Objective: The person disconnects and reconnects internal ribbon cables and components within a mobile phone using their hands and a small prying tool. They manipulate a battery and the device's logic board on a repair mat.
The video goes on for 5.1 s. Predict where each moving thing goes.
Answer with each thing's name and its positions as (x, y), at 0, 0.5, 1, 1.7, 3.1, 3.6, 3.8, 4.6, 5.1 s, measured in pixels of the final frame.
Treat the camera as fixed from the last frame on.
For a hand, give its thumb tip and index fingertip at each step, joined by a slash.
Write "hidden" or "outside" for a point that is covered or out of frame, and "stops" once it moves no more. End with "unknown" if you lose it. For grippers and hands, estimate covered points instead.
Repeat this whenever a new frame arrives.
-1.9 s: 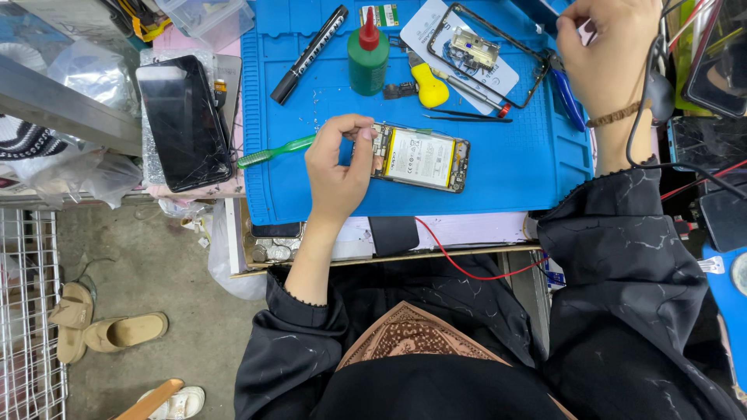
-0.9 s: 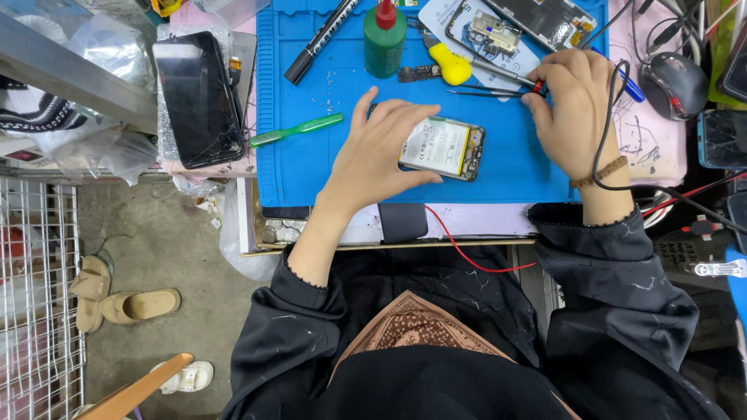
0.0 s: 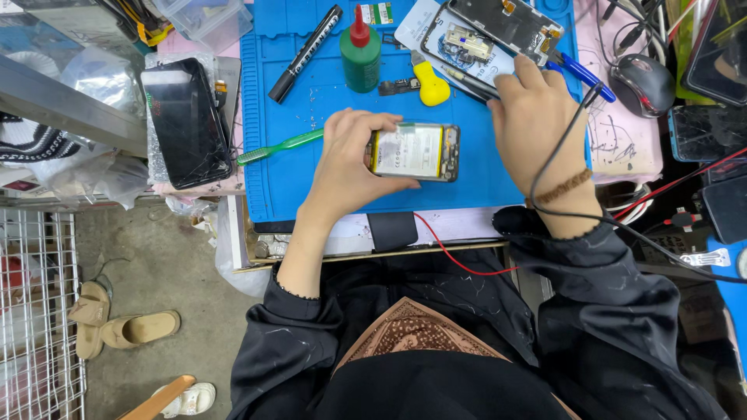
opened phone with exposed battery: (404, 152) (397, 151) (388, 149) stops
small black phone speaker module: (398, 86) (394, 85) (402, 73) (330, 99) (343, 119) (227, 148) (270, 149) (395, 160) (396, 159)
green bottle with red nozzle: (361, 58) (361, 58) (361, 58) (360, 55) (377, 62) (370, 62) stops
green toothbrush: (284, 146) (284, 146) (284, 146) (284, 146) (284, 146) (285, 147) (263, 139) (431, 158) (430, 162)
left hand: (414, 185)/(391, 130) (415, 183)/(395, 124) (387, 118)/(372, 85) (329, 110)/(333, 97) (341, 130)/(342, 120) (233, 158)/(228, 153) (272, 159)/(267, 146) (396, 175)/(392, 165) (394, 173)/(394, 167)
right hand: (493, 108)/(500, 91) (411, 97)/(406, 77) (408, 90)/(415, 82) (363, 85)/(356, 26) (370, 91)/(376, 38) (294, 156)/(276, 138) (287, 143)/(281, 131) (434, 160)/(437, 164) (435, 162)/(435, 167)

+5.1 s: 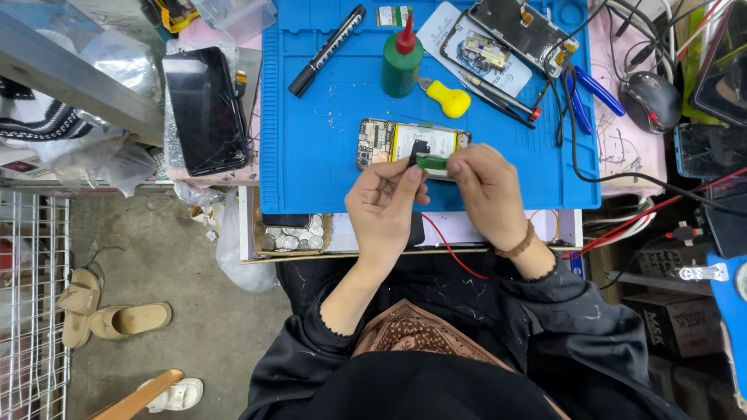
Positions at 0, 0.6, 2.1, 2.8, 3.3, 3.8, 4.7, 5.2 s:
small black phone speaker module: (418, 157) (428, 161) (404, 150) (419, 181) (430, 177) (425, 175) (433, 177) (436, 165)
green toothbrush: (444, 165) (441, 174) (445, 185) (441, 189) (473, 151) (477, 178) (463, 183) (455, 182)
left hand: (414, 172)/(414, 166) (423, 176)/(420, 165) (405, 159)/(393, 159) (419, 188)/(413, 181) (429, 187)/(419, 183) (415, 177)/(424, 156) (424, 186)/(444, 169) (418, 185)/(441, 161)
right hand: (455, 163)/(454, 168) (454, 175)/(453, 177) (461, 200)/(466, 196) (448, 198)/(449, 191) (475, 165)/(478, 163) (481, 191)/(485, 183) (474, 192)/(476, 187) (461, 193)/(464, 188)

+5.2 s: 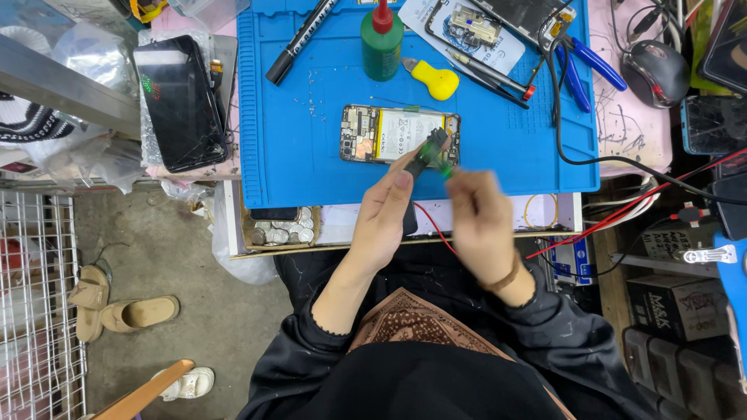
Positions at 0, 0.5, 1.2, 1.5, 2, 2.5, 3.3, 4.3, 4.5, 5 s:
small black phone speaker module: (425, 154) (426, 172) (424, 170) (415, 163) (405, 173) (419, 169) (394, 160) (412, 177) (410, 153) (385, 149)
green toothbrush: (447, 170) (457, 175) (456, 170) (443, 194) (441, 174) (470, 147) (455, 184) (433, 159) (480, 140) (432, 169)
left hand: (406, 175)/(431, 149) (410, 177)/(432, 161) (399, 172)/(416, 146) (390, 168)/(416, 152) (414, 172)/(422, 167) (417, 174)/(424, 166) (393, 166)/(398, 155) (417, 176)/(424, 168) (410, 159)/(414, 151) (394, 160)/(385, 164)
right hand: (453, 182)/(457, 177) (462, 184)/(466, 179) (459, 179)/(462, 171) (450, 199)/(451, 192) (449, 190)/(453, 182) (469, 164)/(474, 158) (455, 196)/(455, 189) (447, 173)/(448, 164) (483, 152)/(487, 146) (440, 181)/(445, 178)

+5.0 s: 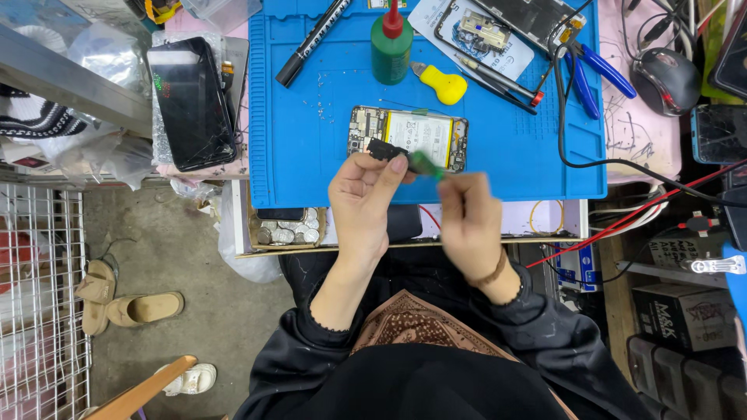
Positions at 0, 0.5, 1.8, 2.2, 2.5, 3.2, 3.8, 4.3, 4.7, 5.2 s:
small black phone speaker module: (390, 153) (403, 161) (433, 175) (436, 177) (435, 172) (423, 161) (432, 177) (429, 177) (431, 176) (433, 163)
green toothbrush: (437, 173) (457, 155) (460, 166) (461, 167) (456, 178) (504, 124) (484, 151) (484, 140) (484, 159) (511, 128)
left hand: (400, 164)/(390, 168) (406, 172)/(397, 158) (436, 190)/(430, 188) (437, 189)/(432, 184) (435, 190)/(430, 186) (422, 173)/(417, 170) (429, 187)/(422, 190) (430, 185)/(422, 190) (431, 186)/(423, 191) (430, 175)/(427, 171)
right hand: (445, 185)/(450, 182) (466, 159)/(467, 166) (482, 128)/(494, 166) (479, 131)/(491, 165) (474, 136)/(490, 171) (510, 136)/(517, 128) (502, 154)/(503, 154) (494, 145)/(499, 145) (496, 165)/(499, 163) (523, 140)/(518, 130)

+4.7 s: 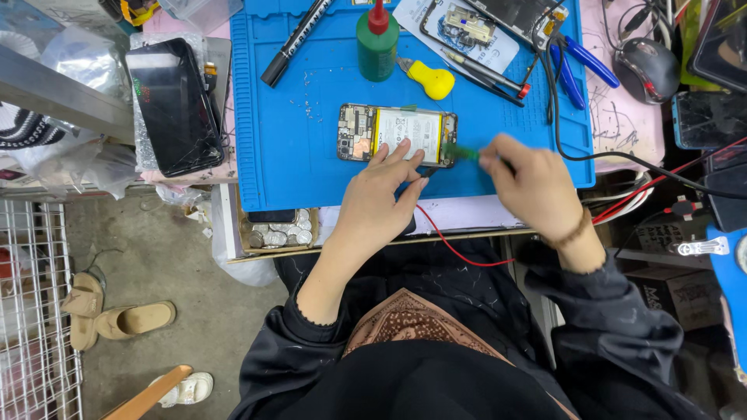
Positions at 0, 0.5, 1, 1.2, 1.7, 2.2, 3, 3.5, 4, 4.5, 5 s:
small black phone speaker module: (421, 173) (423, 160) (474, 139) (494, 129) (493, 150) (469, 123) (455, 109) (455, 113) (454, 130) stops
green toothbrush: (473, 154) (499, 122) (507, 120) stops
left hand: (421, 182)/(414, 188) (421, 172)/(418, 168) (469, 149)/(473, 134) (435, 118)/(459, 97) (435, 112)/(433, 107) (428, 105)/(428, 97) (427, 107)/(429, 102) (427, 106)/(427, 103) (429, 107)/(428, 102) stops
right hand: (485, 160)/(488, 158) (511, 134)/(505, 124) (475, 167)/(487, 107) (497, 152)/(503, 109) (508, 149)/(513, 121) (477, 112)/(474, 85) (461, 96)/(458, 76) (463, 98)/(459, 80) (458, 121)/(456, 103) (455, 126)/(452, 105) (453, 133)/(449, 111)

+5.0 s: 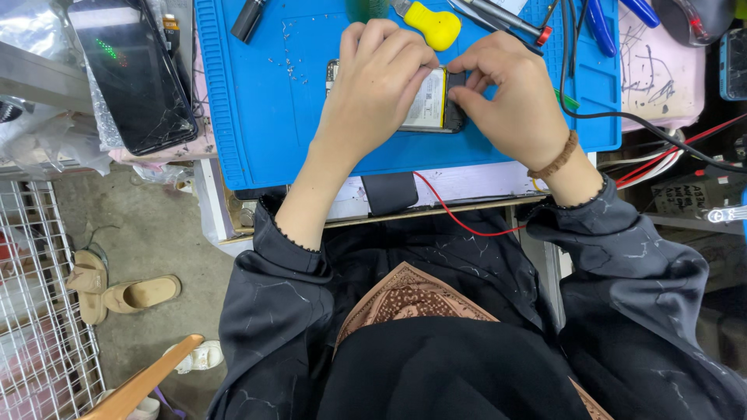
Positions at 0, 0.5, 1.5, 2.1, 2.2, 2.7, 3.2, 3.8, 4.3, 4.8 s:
left hand: (432, 72)/(428, 61) (427, 72)/(427, 61) (440, 143)/(451, 123) (437, 141)/(447, 112) (439, 142)/(447, 112) (434, 143)/(444, 117) (438, 145)/(442, 119) (438, 144)/(442, 116) (429, 140)/(449, 128) (435, 142)/(449, 123)
right hand: (456, 98)/(452, 71) (455, 114)/(450, 65) (472, 86)/(455, 51) (472, 87)/(430, 60) (477, 80)/(438, 41) (481, 66)/(465, 41) (470, 76)/(456, 66) (450, 81)/(445, 57) (464, 87)/(447, 78) (460, 82)/(446, 72)

